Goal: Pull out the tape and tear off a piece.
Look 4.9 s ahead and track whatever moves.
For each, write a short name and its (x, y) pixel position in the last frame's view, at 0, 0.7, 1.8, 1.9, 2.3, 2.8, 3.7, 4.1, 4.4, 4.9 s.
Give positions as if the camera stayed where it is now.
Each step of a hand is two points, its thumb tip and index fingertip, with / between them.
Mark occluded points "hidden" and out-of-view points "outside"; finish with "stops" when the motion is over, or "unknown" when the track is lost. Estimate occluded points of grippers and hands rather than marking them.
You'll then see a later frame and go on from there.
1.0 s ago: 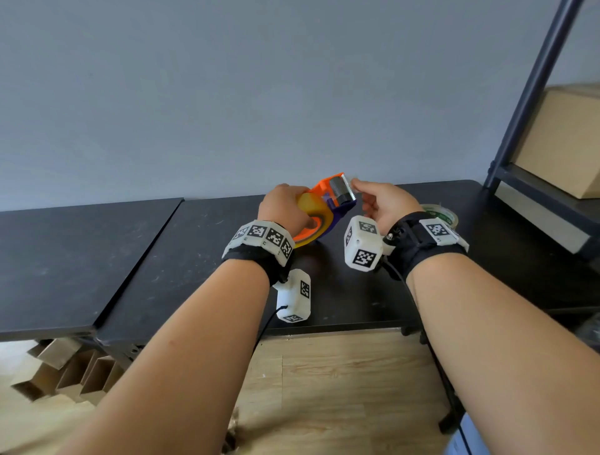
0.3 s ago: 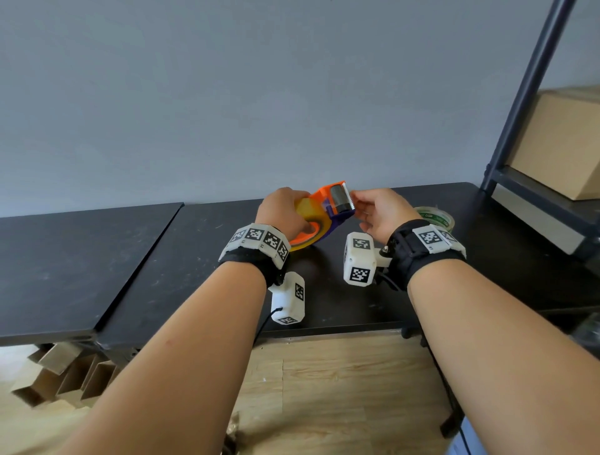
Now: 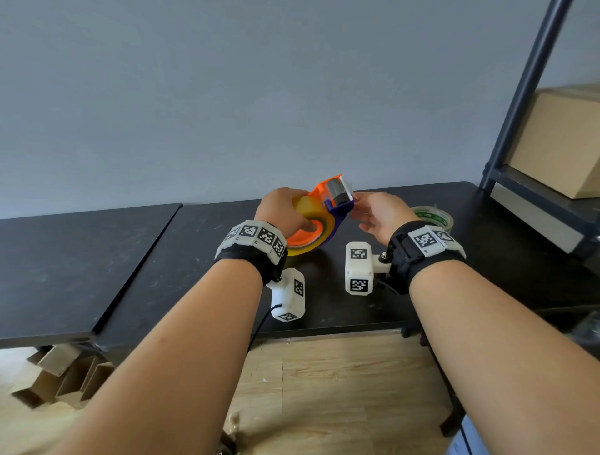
orange and blue tape dispenser with yellow roll: (320, 216) (324, 224) (327, 211) (326, 211) (323, 211) (316, 203) (313, 216) (313, 218) (316, 216) (307, 207)
piece of clear tape: hidden hidden hidden (319, 159) (304, 149) (280, 142) (282, 158) (287, 166) (290, 158) (264, 165)
left hand: (316, 226)/(313, 196) (320, 232)/(329, 198) (326, 168)/(319, 164) (315, 161)/(316, 167) (301, 154)/(306, 167) (277, 147)/(278, 155) (281, 164)/(279, 169) (283, 170)/(285, 175) (286, 160)/(289, 163) (252, 163)/(266, 168)
right hand: (354, 206)/(345, 199) (349, 239)/(336, 225) (341, 231)/(334, 219) (340, 230)/(334, 219) (325, 214)/(318, 211) (311, 184)/(318, 200) (305, 194)/(315, 212) (306, 191)/(316, 216) (310, 188)/(321, 210) (305, 214)/(315, 214)

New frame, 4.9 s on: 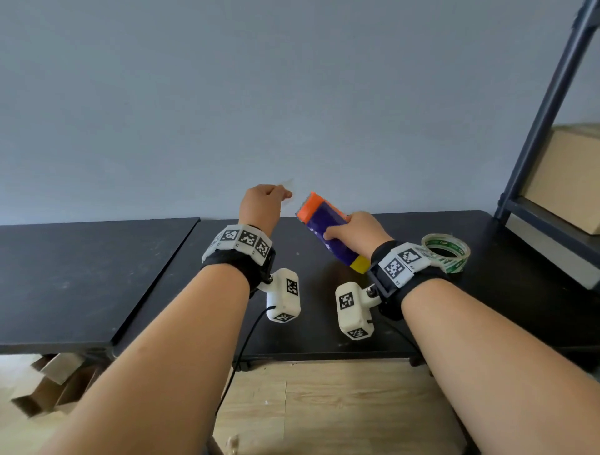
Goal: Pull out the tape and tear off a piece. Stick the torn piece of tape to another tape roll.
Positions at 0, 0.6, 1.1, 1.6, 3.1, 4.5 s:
orange and blue tape dispenser with yellow roll: (331, 232) (333, 257) (364, 252) (364, 252) (364, 252) (312, 247)
piece of clear tape: (288, 188) (298, 213) (361, 221) (413, 228) (439, 255) hidden
green and white tape roll: (445, 253) (445, 253) (445, 253) (445, 253) (451, 251) (362, 245)
left hand: (278, 185)/(290, 191) (293, 206)/(306, 216) (352, 217)/(359, 233) (398, 232)/(399, 231) (419, 254)/(439, 250) (315, 264)/(314, 249)
right hand: (324, 237)/(334, 237) (329, 236)/(341, 241) (365, 220)/(362, 219) (424, 232)/(419, 232) (448, 251)/(443, 252) (370, 243)/(368, 245)

